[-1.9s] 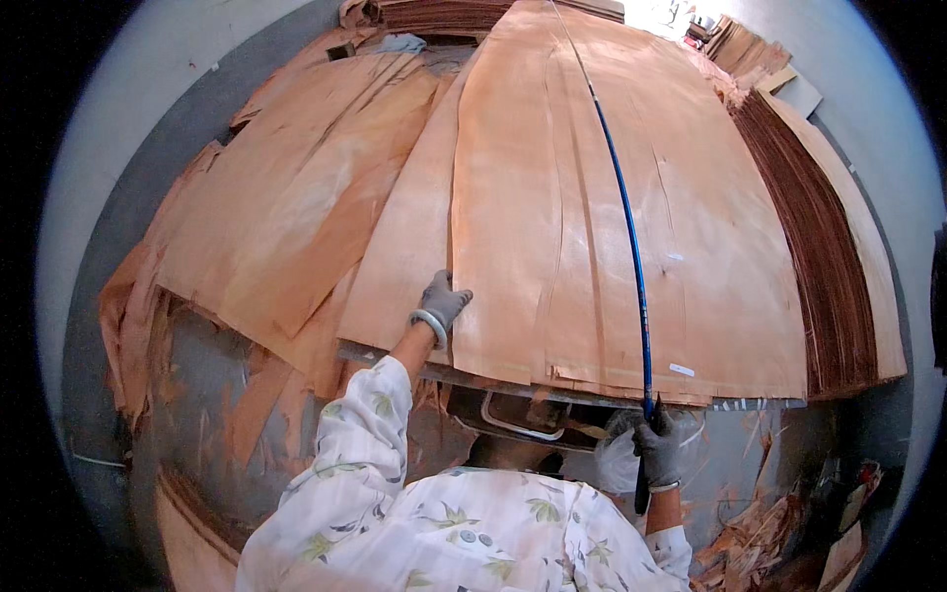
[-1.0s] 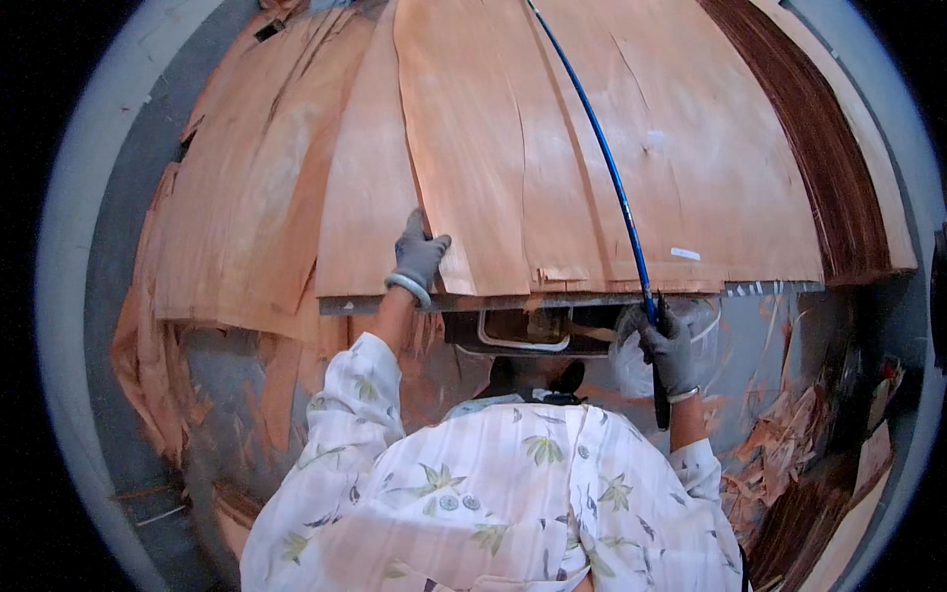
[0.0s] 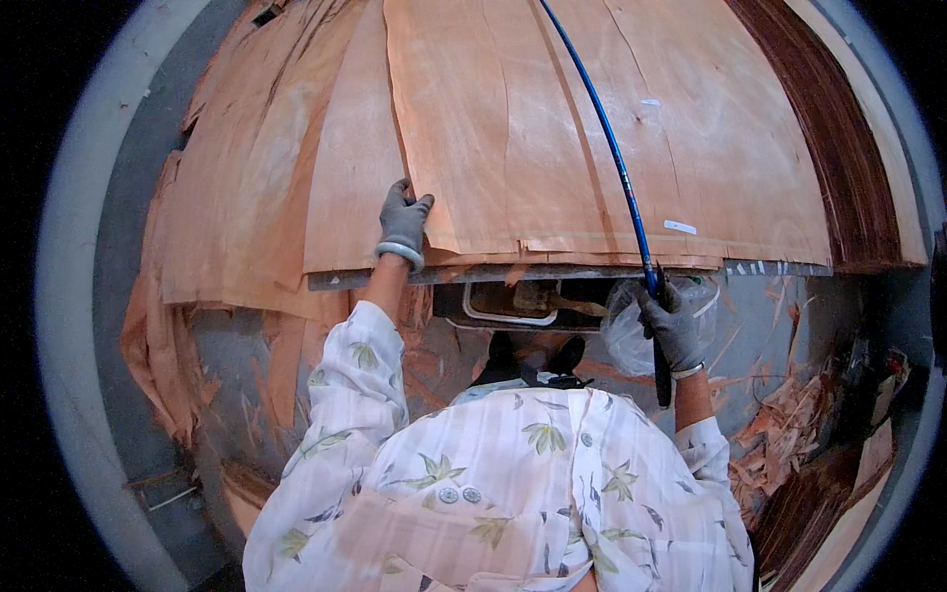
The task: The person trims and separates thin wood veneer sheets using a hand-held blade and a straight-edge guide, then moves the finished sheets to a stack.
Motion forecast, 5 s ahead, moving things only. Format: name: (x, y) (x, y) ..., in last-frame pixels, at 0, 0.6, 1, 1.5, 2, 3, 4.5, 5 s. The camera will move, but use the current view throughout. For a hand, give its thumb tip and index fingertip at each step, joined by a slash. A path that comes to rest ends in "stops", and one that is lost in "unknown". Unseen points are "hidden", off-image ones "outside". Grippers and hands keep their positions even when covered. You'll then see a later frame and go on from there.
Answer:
long blue telescopic rod: (621, 170) (579, 70) (629, 98) (741, 169) (736, 124) stops
large thin wood veneer sheet: (570, 104) (575, 19) (592, 63) stops
small dark hand-held blade: (661, 287) (652, 287) (688, 287) (783, 277) (788, 296) (698, 300) (753, 289) (612, 304)
long white paper tape strip: hidden hidden hidden (703, 308) (703, 308) (717, 273) (660, 308) (552, 337)
left hand: (429, 195)/(411, 181) (481, 248)/(462, 217) (506, 256)/(487, 219) (485, 253)/(472, 216) (469, 247)/(459, 210) (627, 295)/(632, 272) (647, 306)/(646, 301) (493, 349)/(487, 349)
right hand: (643, 301)/(643, 289) (637, 303)/(634, 291) (678, 294)/(677, 293) (777, 278)/(783, 268) (777, 295)/(772, 294) (701, 315)/(694, 301) (750, 301)/(743, 285) (613, 322)/(598, 307)

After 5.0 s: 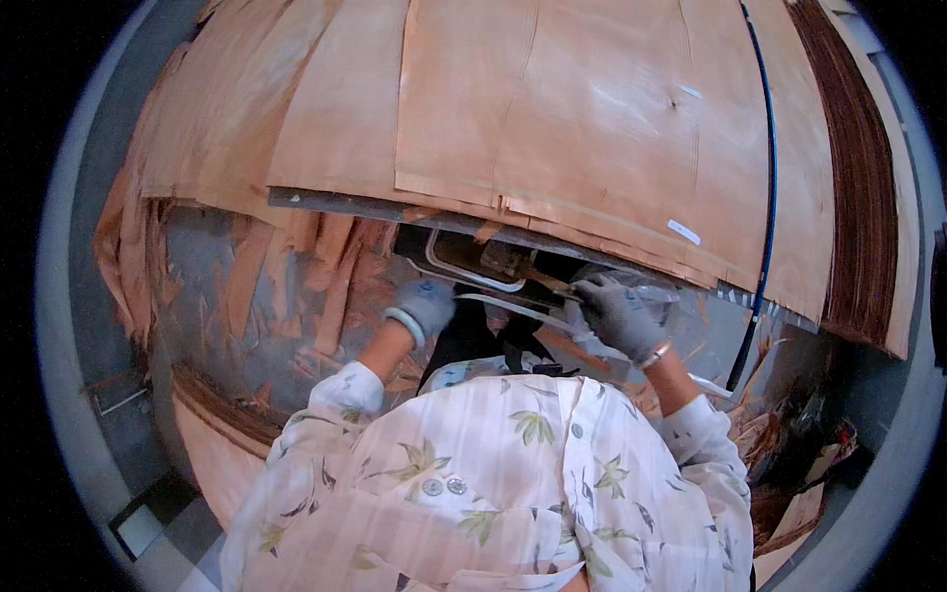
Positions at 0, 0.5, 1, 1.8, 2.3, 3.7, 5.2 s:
small dark hand-held blade: (589, 292) (572, 284) hidden hidden hidden (577, 176) (566, 52)
long white paper tape strip: (515, 308) (498, 283) (493, 281) (361, 343) (361, 384) (517, 174) (576, 139)
left hand: (451, 301)/(445, 300) (474, 270)/(464, 271) (495, 245)/(491, 228) (279, 404)/(277, 411) (318, 402)/(318, 393) (444, 183)/(444, 165) (537, 79)/(529, 43)
right hand: (584, 311)/(573, 289) (566, 297)/(570, 280) (537, 291)/(534, 271) (539, 281)/(537, 273) (560, 294)/(550, 276) (564, 194)/(561, 200) (557, 66)/(554, 64)

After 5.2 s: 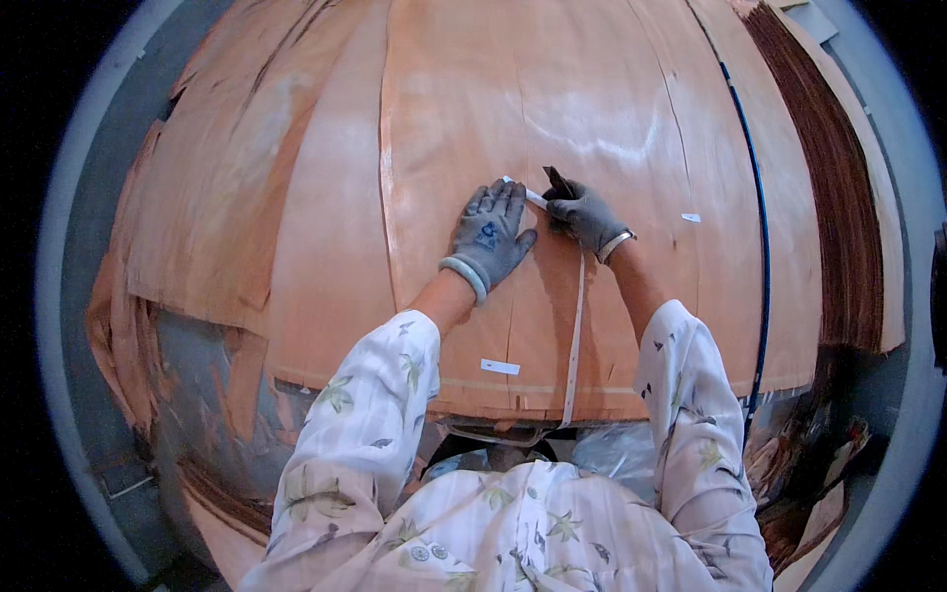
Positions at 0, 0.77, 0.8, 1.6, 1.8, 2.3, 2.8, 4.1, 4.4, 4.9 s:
small dark hand-held blade: (558, 184) (575, 217) (572, 222) (736, 506) (761, 531) (811, 461) (842, 399) (840, 210) (829, 148) (785, 8)
long white paper tape strip: (579, 303) (581, 318) (581, 324) (680, 508) (712, 516) (792, 486) (820, 431) (834, 227) (830, 153) (799, 42)
left hand: (532, 231)/(520, 185) (527, 233)/(532, 194) (527, 233)/(532, 193) (622, 377)/(632, 346) (637, 382)/(640, 345) (611, 380)/(615, 341) (717, 358)/(719, 337) (818, 245)/(813, 237) (808, 179)/(802, 173) (775, 101)/(771, 97)
right hand: (550, 204)/(545, 198) (563, 235)/(563, 226) (561, 241)/(557, 228) (723, 513)/(720, 497) (755, 529)/(758, 522) (840, 490)/(842, 485) (839, 405)/(839, 396) (840, 216)/(837, 211) (830, 152)/(827, 146) (788, 13)/(783, 10)

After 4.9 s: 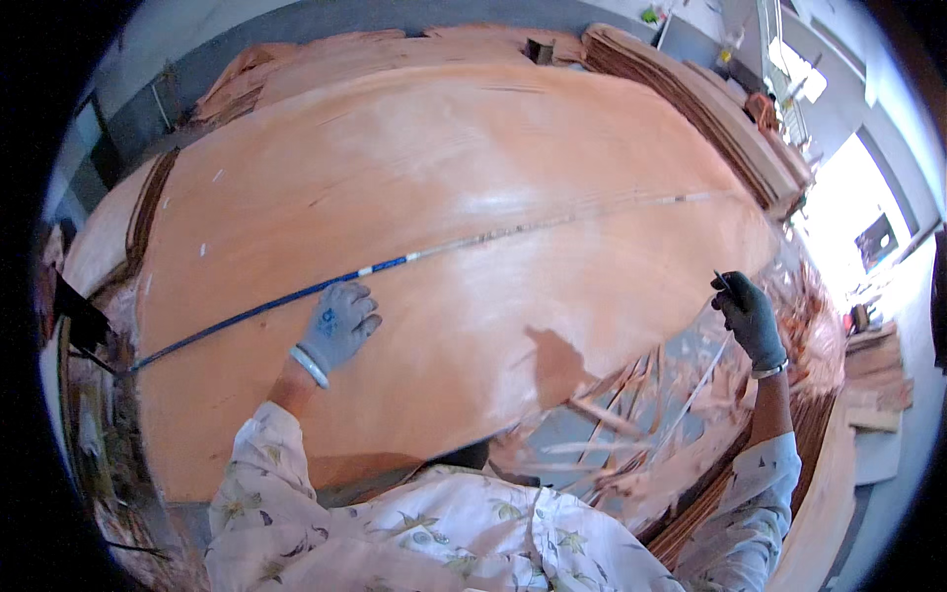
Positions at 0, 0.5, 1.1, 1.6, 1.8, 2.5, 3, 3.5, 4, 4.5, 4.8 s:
small dark hand-held blade: (727, 287) (622, 125) (492, 146) (490, 148) (501, 148) (359, 166) (365, 189) (487, 185) (742, 289) (800, 326) (786, 247)
long white paper tape strip: (703, 377) (653, 220) (535, 206) (536, 212) (544, 207) (425, 218) (433, 237) (522, 235) (675, 293) (760, 351) (772, 293)
left hand: (375, 324)/(374, 313) (457, 225)/(454, 209) (466, 161)/(467, 143) (480, 165)/(479, 151) (487, 168)/(485, 156) (324, 213)/(315, 197) (349, 226)/(345, 203) (361, 226)/(361, 206) (529, 296)/(534, 264) (528, 296)/(523, 262) (524, 306)/(520, 271)
right hand: (724, 300)/(720, 291) (616, 137)/(615, 139) (488, 158)/(487, 160) (492, 163)/(493, 165) (495, 159)/(495, 163) (359, 181)/(357, 182) (363, 206)/(369, 211) (490, 199)/(476, 194) (739, 296)/(732, 290) (797, 331)/(798, 319) (790, 254)/(789, 244)

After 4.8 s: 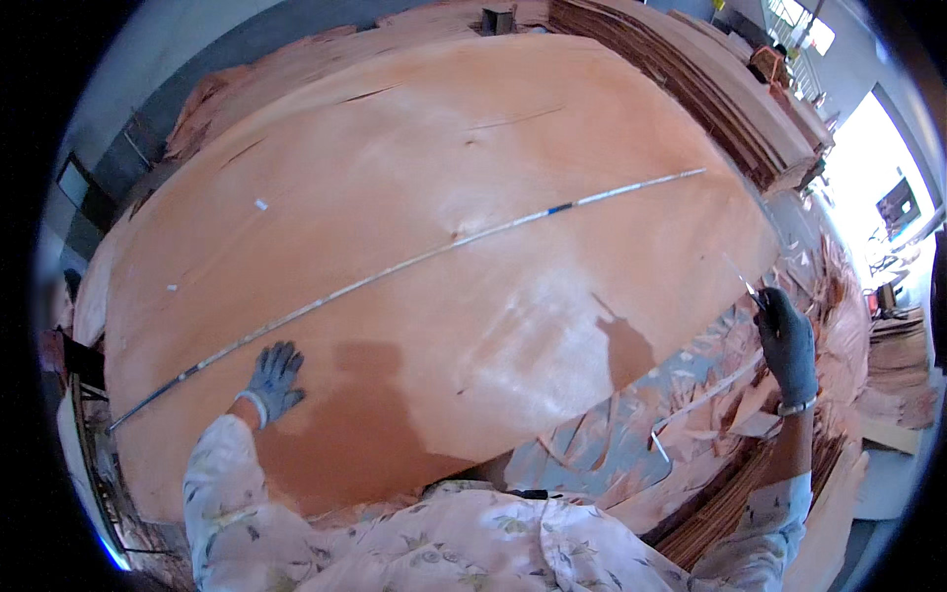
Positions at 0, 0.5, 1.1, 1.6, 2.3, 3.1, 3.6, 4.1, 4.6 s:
small dark hand-held blade: (758, 299) (630, 129) (551, 120) (553, 118) (410, 129) (411, 167) (778, 257) (765, 435) (751, 400)
long white paper tape strip: (703, 397) (673, 211) (595, 194) (597, 184) (476, 178) (422, 190) (691, 264) (730, 398) (748, 391)
left hand: (300, 396)/(296, 358) (441, 289)/(438, 280) (520, 136)/(521, 121) (542, 140)/(540, 124) (371, 173)/(364, 155) (397, 180)/(397, 159) (528, 245)/(534, 226) (552, 325)/(563, 280) (529, 329)/(537, 280)
right hand: (765, 314)/(765, 293) (632, 141)/(630, 141) (544, 132)/(544, 134) (548, 131)/(549, 132) (410, 141)/(408, 144) (424, 177)/(421, 182) (774, 266)/(772, 257) (761, 436)/(762, 430) (752, 404)/(750, 401)

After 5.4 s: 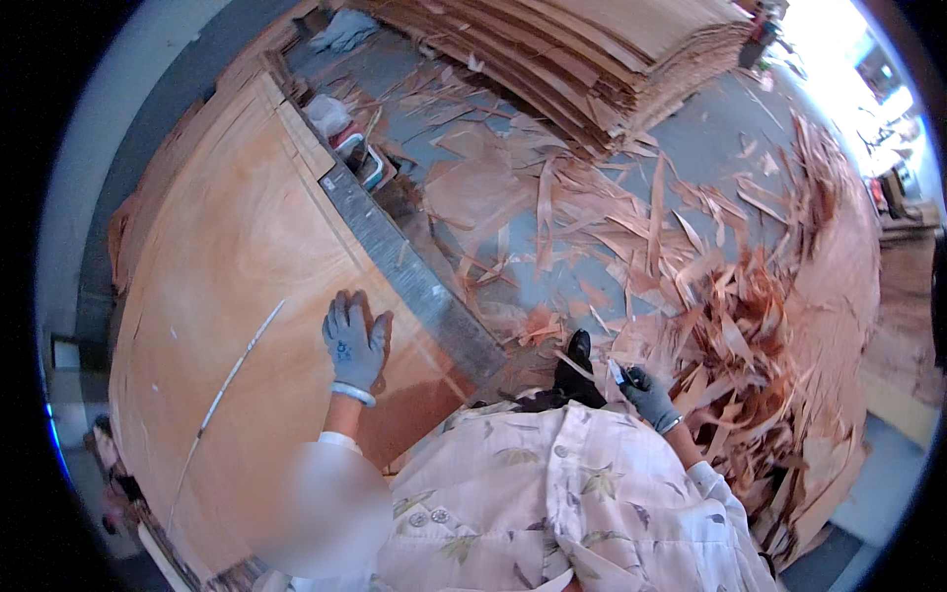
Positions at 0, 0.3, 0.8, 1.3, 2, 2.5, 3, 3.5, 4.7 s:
small dark hand-held blade: (627, 376) (654, 272) (536, 167) (467, 97) (361, 36) (302, 52) (250, 86) (245, 128) (277, 72)
long white paper tape strip: (616, 371) (643, 270) (521, 176) (458, 106) (358, 44) (298, 64) (276, 75) (267, 94) (278, 72)
left hand: (385, 324)/(362, 300) (391, 326)/(355, 298) (413, 343)/(370, 314) (388, 183)/(373, 181) (334, 106)/(323, 110) (281, 98)/(268, 102) (267, 98)/(257, 106) (272, 102)/(258, 108) (267, 108)/(252, 120)
right hand: (623, 389)/(621, 377) (649, 283)/(645, 279) (538, 167)/(532, 167) (473, 97)/(468, 99) (365, 35)/(360, 40) (305, 52)/(302, 57) (255, 84)/(253, 90) (248, 123)/(248, 132) (278, 66)/(277, 76)

